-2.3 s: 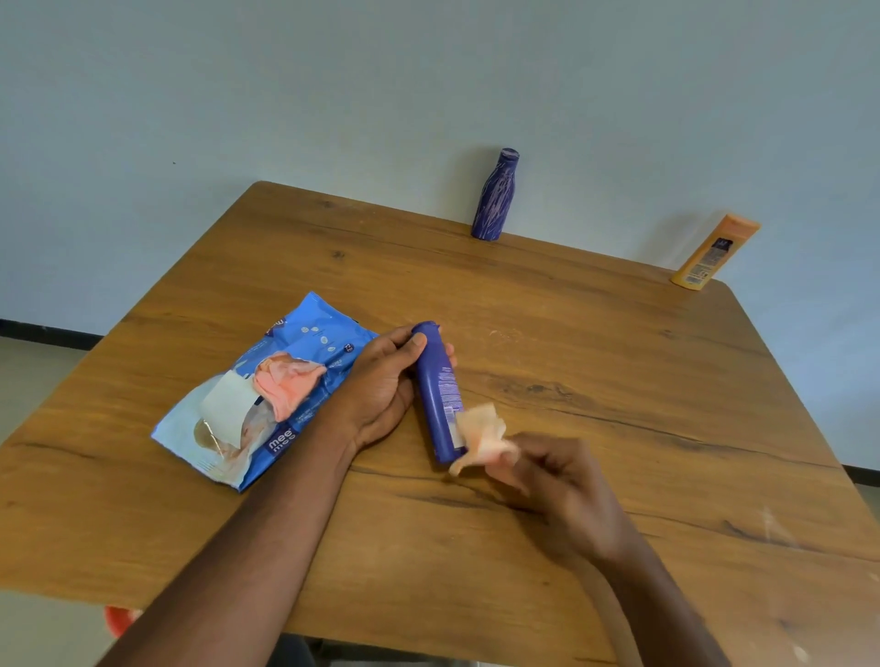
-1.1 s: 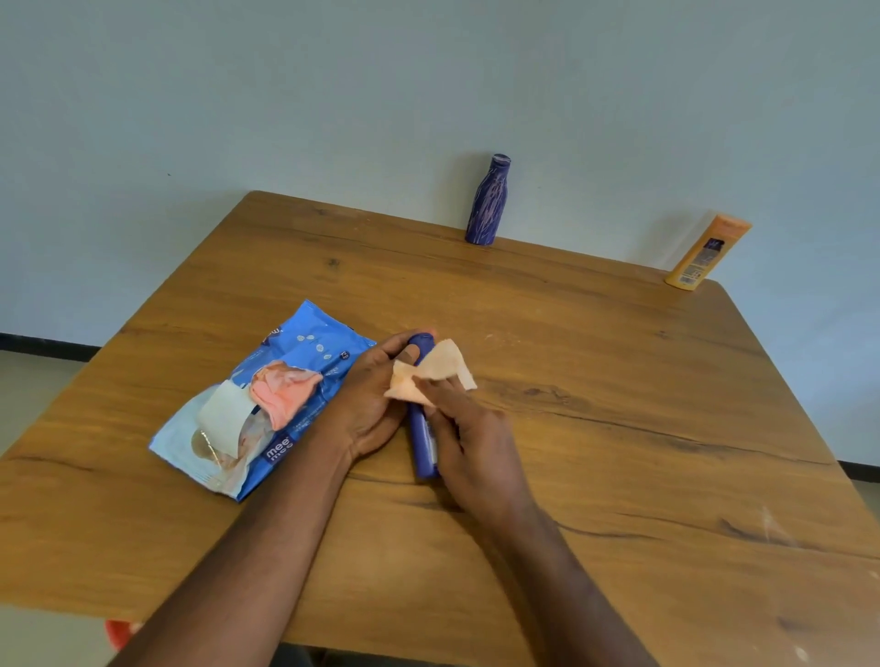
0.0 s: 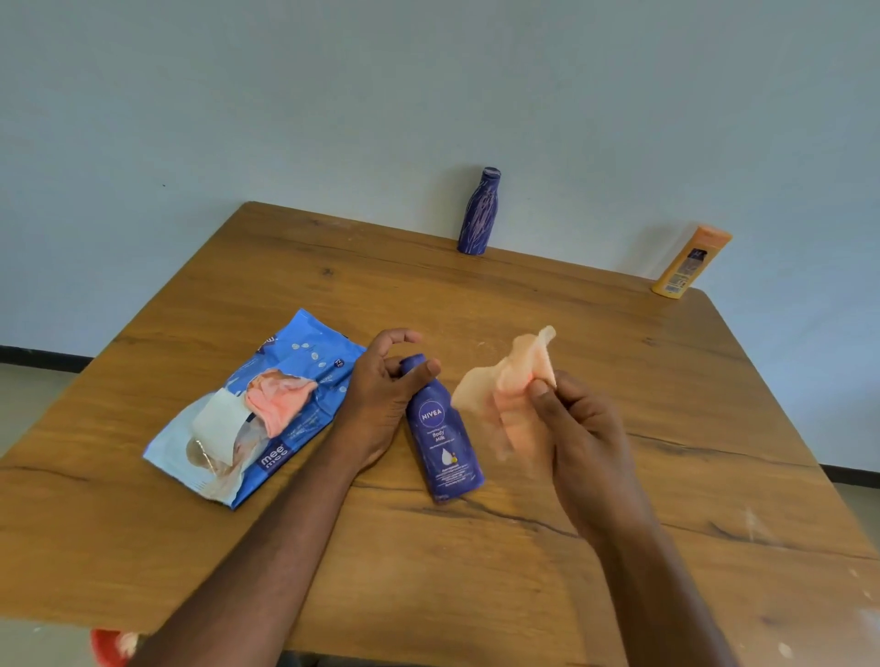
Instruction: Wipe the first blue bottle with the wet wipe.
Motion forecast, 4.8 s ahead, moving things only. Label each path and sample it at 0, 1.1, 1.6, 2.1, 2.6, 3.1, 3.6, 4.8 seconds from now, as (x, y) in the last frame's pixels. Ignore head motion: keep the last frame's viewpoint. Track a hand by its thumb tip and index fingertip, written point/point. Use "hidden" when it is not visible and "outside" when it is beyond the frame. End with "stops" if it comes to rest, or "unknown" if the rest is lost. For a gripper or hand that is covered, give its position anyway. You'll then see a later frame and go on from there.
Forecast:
blue Nivea lotion bottle: (440, 432) (447, 421) (437, 426) (439, 417) (429, 432) (435, 427) (437, 400) (447, 426)
peach-stained wet wipe: (509, 385) (517, 404) (436, 364) (451, 454) (431, 352) (438, 350) (406, 450) (508, 419)
left hand: (446, 362)/(423, 343) (423, 359)/(431, 346) (422, 358)/(432, 352) (420, 358)/(430, 351) (423, 359)/(441, 361) (419, 359)/(434, 348) (418, 358)/(432, 351) (427, 358)/(437, 351)
right hand: (543, 379)/(511, 376) (529, 393)/(525, 349) (455, 407)/(439, 367) (485, 439)/(455, 444) (438, 377)/(434, 346) (447, 374)/(428, 362) (418, 466)/(411, 478) (536, 385)/(504, 390)

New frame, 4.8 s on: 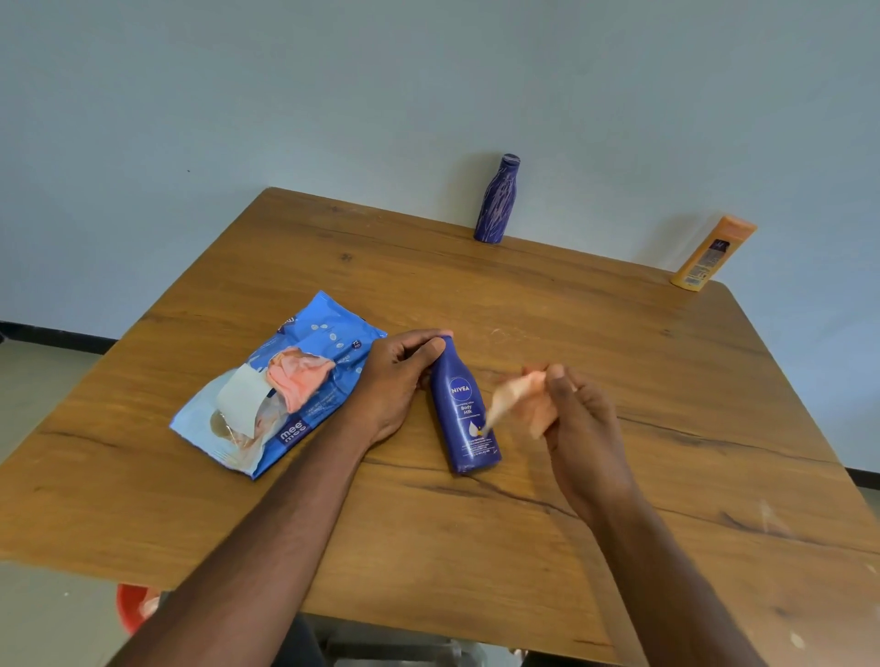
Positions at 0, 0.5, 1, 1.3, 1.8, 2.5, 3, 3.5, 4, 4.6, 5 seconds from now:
blue Nivea lotion bottle: (462, 408) (453, 409) (463, 410) (452, 408) (459, 407) (469, 405) (466, 398) (468, 413) (467, 391) (441, 371) (471, 395)
peach-stained wet wipe: (523, 402) (471, 361) (471, 352) (445, 338) (445, 346) (470, 341) (466, 442) (490, 349) (498, 416) (460, 364) (518, 418)
left hand: (443, 341)/(454, 334) (439, 352)/(453, 334) (445, 353)/(455, 337) (449, 347)/(460, 337) (451, 356)/(460, 339) (443, 356)/(457, 337) (438, 360)/(458, 343) (448, 355)/(458, 340) (445, 352)/(452, 339) (444, 344)/(443, 341) (439, 347)/(444, 333)
right hand: (552, 368)/(520, 373) (464, 372)/(462, 339) (475, 356)/(458, 363) (449, 369)/(435, 337) (451, 382)/(436, 346) (486, 369)/(477, 334) (503, 475)/(474, 467) (492, 370)/(478, 352) (510, 461)/(491, 416) (461, 398)/(448, 357) (520, 447)/(510, 408)

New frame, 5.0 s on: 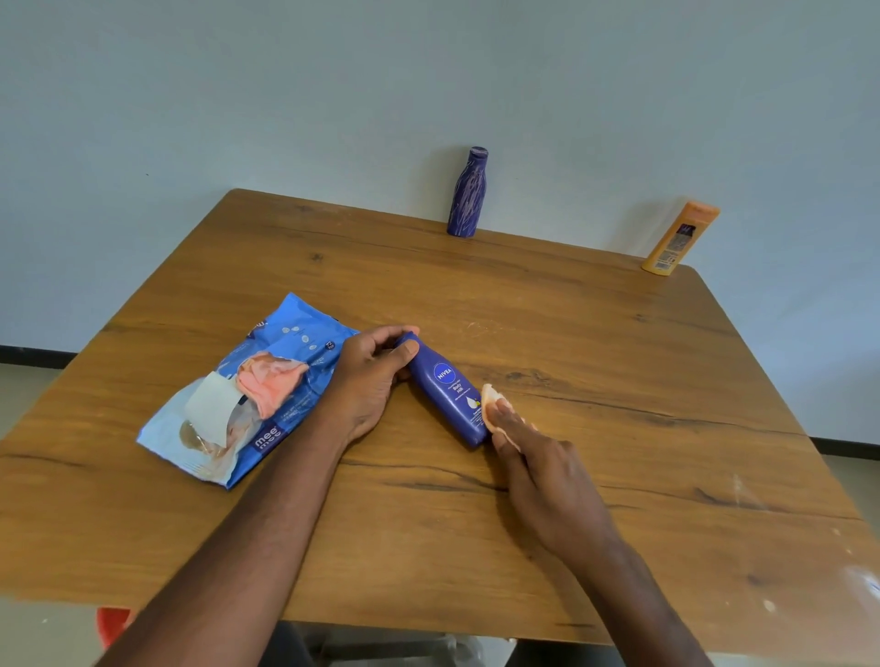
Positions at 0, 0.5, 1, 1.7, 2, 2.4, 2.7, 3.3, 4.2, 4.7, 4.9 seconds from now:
blue Nivea lotion bottle: (448, 391) (430, 380) (447, 379) (444, 403) (420, 422) (420, 386) (427, 399) (442, 384) (450, 343) (456, 318) (453, 315)
peach-stained wet wipe: (495, 410) (452, 403) (479, 409) (491, 344) (417, 336) (414, 437) (481, 362) (477, 414) (518, 309) (416, 327) (439, 322)
left hand: (414, 344)/(418, 329) (417, 339)/(419, 334) (412, 343)/(429, 325) (421, 347)/(433, 333) (416, 344)/(429, 331) (409, 342)/(420, 329) (409, 341)/(419, 327) (408, 348)/(417, 318) (443, 357)/(439, 323) (424, 340)/(425, 338) (406, 348)/(411, 345)
right hand: (498, 439)/(487, 401) (441, 448)/(441, 398) (472, 435)/(474, 385) (489, 355)/(490, 323) (407, 379)/(412, 332) (446, 476)/(412, 461) (493, 353)/(464, 343) (460, 440)/(465, 383) (516, 348)/(524, 304) (415, 366)/(398, 324) (477, 312)/(439, 305)

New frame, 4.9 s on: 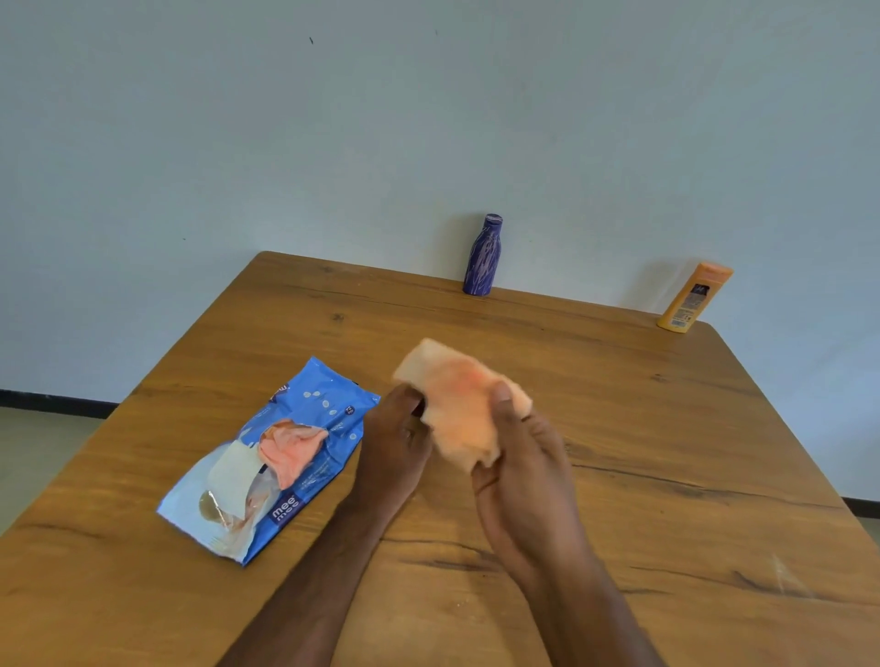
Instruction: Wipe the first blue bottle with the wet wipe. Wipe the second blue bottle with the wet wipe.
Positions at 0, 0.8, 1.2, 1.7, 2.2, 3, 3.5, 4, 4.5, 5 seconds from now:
blue Nivea lotion bottle: (472, 382) (460, 370) (440, 381) (434, 366) (412, 394) (370, 293) (322, 244) (327, 235) stops
peach-stained wet wipe: (461, 397) (428, 383) (507, 343) (414, 384) (507, 429) (436, 339) (395, 293) (400, 302) (433, 297) (533, 317)
left hand: (425, 413)/(430, 411) (433, 398)/(435, 384) (442, 398)/(438, 367) (424, 394)/(427, 400) (411, 393)/(383, 374) (377, 330)/(357, 299) (326, 271)/(311, 246) (332, 259)/(317, 237) (320, 258)/(304, 249) (487, 257)/(467, 228)
right hand: (498, 388)/(460, 380) (441, 405)/(415, 379) (506, 384)/(503, 341) (417, 395)/(394, 381) (528, 421)/(506, 410) (451, 319)/(447, 316) (402, 277)/(408, 273) (410, 284)/(419, 278) (447, 282)/(451, 280) (547, 304)/(548, 304)

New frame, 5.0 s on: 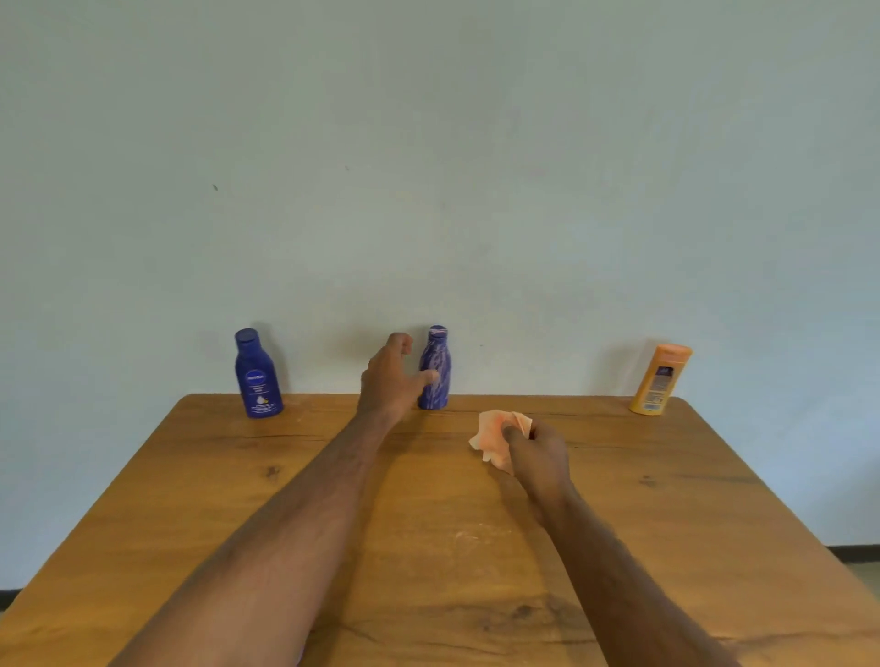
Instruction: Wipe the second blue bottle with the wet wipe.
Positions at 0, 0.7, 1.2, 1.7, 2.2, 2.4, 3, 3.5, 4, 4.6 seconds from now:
blue bottle with pink streaks: (436, 369) (465, 434) (451, 555) (437, 565) (432, 576) (432, 553) (422, 575) (431, 589) (424, 544) (442, 552)
peach-stained wet wipe: (498, 436) (537, 483) (527, 519) (451, 525) (464, 553) (555, 498) (417, 518) (463, 513) (451, 513) (485, 532)
left hand: (437, 374)/(412, 345) (474, 436)/(458, 406) (463, 565)/(451, 512) (457, 556)/(465, 520) (436, 547)/(441, 513) (441, 550)/(439, 506) (432, 552)/(437, 520) (428, 549)/(445, 527) (440, 540)/(436, 513) (445, 567)/(436, 497)
right hand: (510, 422)/(511, 417) (556, 473)/(541, 468) (545, 537)/(528, 489) (459, 558)/(450, 478) (495, 507)/(462, 510) (589, 492)/(574, 476) (442, 540)/(405, 508) (473, 512)/(442, 503) (445, 532)/(424, 497) (494, 528)/(457, 513)

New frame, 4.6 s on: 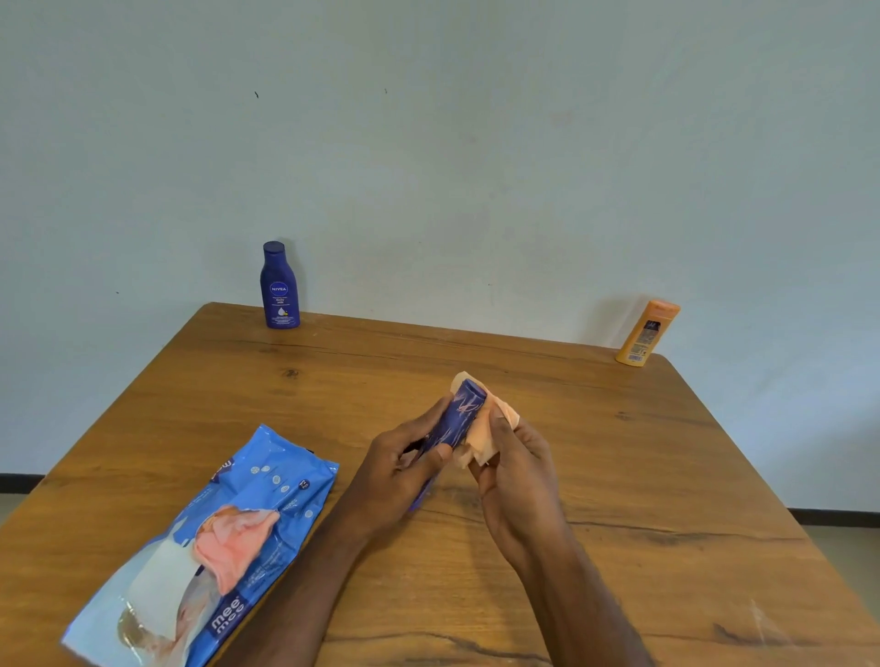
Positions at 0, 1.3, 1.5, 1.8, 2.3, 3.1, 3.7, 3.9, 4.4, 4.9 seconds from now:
blue bottle with pink streaks: (447, 435) (422, 425) (436, 440) (447, 450) (467, 446) (446, 425) (440, 441) (447, 446) (453, 437) (458, 431)
peach-stained wet wipe: (487, 417) (521, 419) (487, 415) (499, 420) (511, 416) (481, 411) (516, 411) (504, 403) (495, 419) (495, 426)
left hand: (449, 445)/(446, 391) (449, 439)/(410, 386) (462, 452)/(428, 398) (446, 452)/(435, 404) (460, 445)/(465, 407) (449, 442)/(443, 387) (424, 426)/(457, 410) (429, 429)/(463, 416) (451, 443)/(457, 403) (460, 458)/(450, 402)
right hand: (495, 415)/(466, 400) (539, 419)/(526, 400) (505, 418)/(484, 398) (515, 418)/(493, 401) (515, 407)/(489, 391) (486, 411)/(458, 397) (532, 402)/(512, 394) (500, 403)/(483, 388) (503, 403)/(490, 397) (499, 415)/(492, 419)

